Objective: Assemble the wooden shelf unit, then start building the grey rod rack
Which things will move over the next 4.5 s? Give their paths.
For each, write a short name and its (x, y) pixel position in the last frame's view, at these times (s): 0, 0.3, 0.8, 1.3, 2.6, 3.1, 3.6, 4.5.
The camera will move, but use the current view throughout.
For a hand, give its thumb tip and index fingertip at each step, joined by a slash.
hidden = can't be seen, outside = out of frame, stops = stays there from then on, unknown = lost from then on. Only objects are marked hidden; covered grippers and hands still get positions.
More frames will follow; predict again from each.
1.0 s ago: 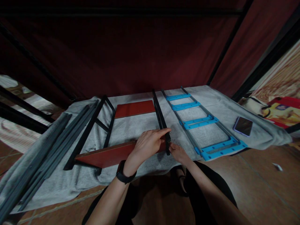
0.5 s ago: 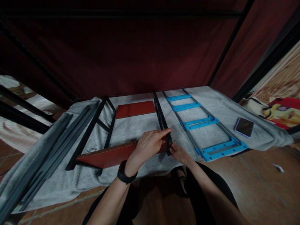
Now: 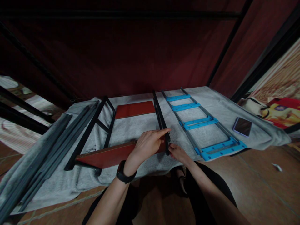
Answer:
wooden shelf unit with black metal side frames: (124, 135) (124, 135) (125, 135) (127, 134) (127, 134) (126, 134) (125, 136) (118, 139)
left hand: (163, 141)/(170, 130) (162, 141)/(171, 129) (162, 142)/(171, 130) (161, 144)/(168, 128) (162, 143)/(165, 143) (162, 143)/(166, 143) (162, 145)/(166, 143) (142, 147)/(142, 135)
right hand: (168, 147)/(168, 152) (169, 147)/(169, 151) (171, 146)/(169, 150) (173, 136)/(172, 138) (173, 138)/(171, 139) (172, 135)/(173, 141) unknown

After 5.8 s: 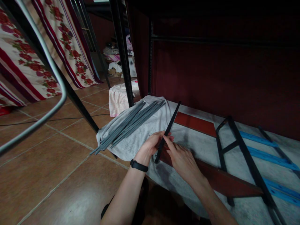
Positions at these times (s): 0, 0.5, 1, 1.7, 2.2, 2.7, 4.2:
left hand: (165, 133)/(170, 135) (165, 140)/(168, 133) (163, 137)/(164, 132) (156, 156)/(155, 158) (156, 157)/(156, 156) (159, 154)/(155, 156) (158, 156)/(157, 153)
right hand: (172, 153)/(164, 138) (170, 150)/(159, 140) (167, 150)/(156, 142) (168, 146)/(159, 139) stops

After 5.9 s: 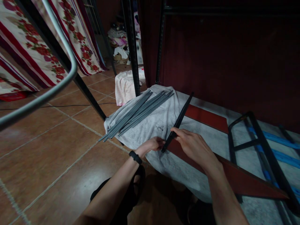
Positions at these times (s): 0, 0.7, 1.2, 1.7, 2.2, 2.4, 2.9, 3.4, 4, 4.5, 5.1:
right hand: (179, 137)/(171, 129) (178, 137)/(170, 130) (178, 138)/(170, 129) (179, 138)/(170, 129) (178, 138)/(170, 130) (178, 138)/(169, 130) (179, 139)/(169, 132) (178, 139)/(169, 131) (178, 140)/(168, 133) (178, 139)/(168, 132) (176, 142)/(166, 134)

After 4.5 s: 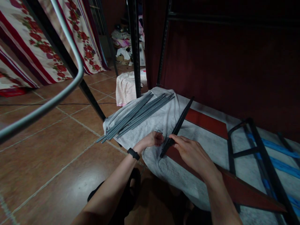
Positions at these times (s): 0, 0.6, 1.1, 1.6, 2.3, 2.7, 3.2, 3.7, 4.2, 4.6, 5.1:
wooden shelf unit with black metal side frames: (210, 157) (209, 155) (210, 155) (207, 156) (207, 155) (205, 154) (201, 153) (203, 153) stops
small metal screw: hidden hidden (156, 126) (163, 134) (162, 136) (161, 137) (156, 137) (160, 136) (163, 136) stops
left hand: (162, 144)/(163, 143) (158, 133)/(163, 133) (155, 132)/(156, 134) (163, 139)/(165, 138) (162, 138)/(165, 139) (165, 140)/(167, 140) (166, 141)/(165, 140) (166, 138)/(165, 139) (167, 139)/(166, 138) stops

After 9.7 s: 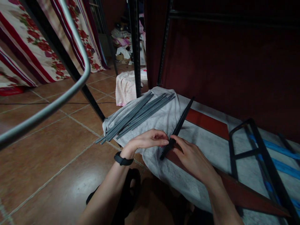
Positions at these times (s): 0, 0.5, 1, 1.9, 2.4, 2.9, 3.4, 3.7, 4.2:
left hand: (170, 144)/(169, 145) (165, 144)/(170, 142) (163, 138)/(166, 139) (171, 141)/(171, 142) (172, 143)/(170, 141) (171, 144)/(169, 143) (171, 143)/(168, 145) (171, 143)/(168, 145) (173, 141)/(167, 145)
right hand: (176, 148)/(169, 136) (176, 147)/(169, 137) (176, 148)/(169, 137) (176, 148)/(169, 137) (176, 147)/(170, 136) (175, 148)/(171, 135) (178, 148)/(174, 149) (179, 148)/(173, 148) (178, 148)/(175, 150)

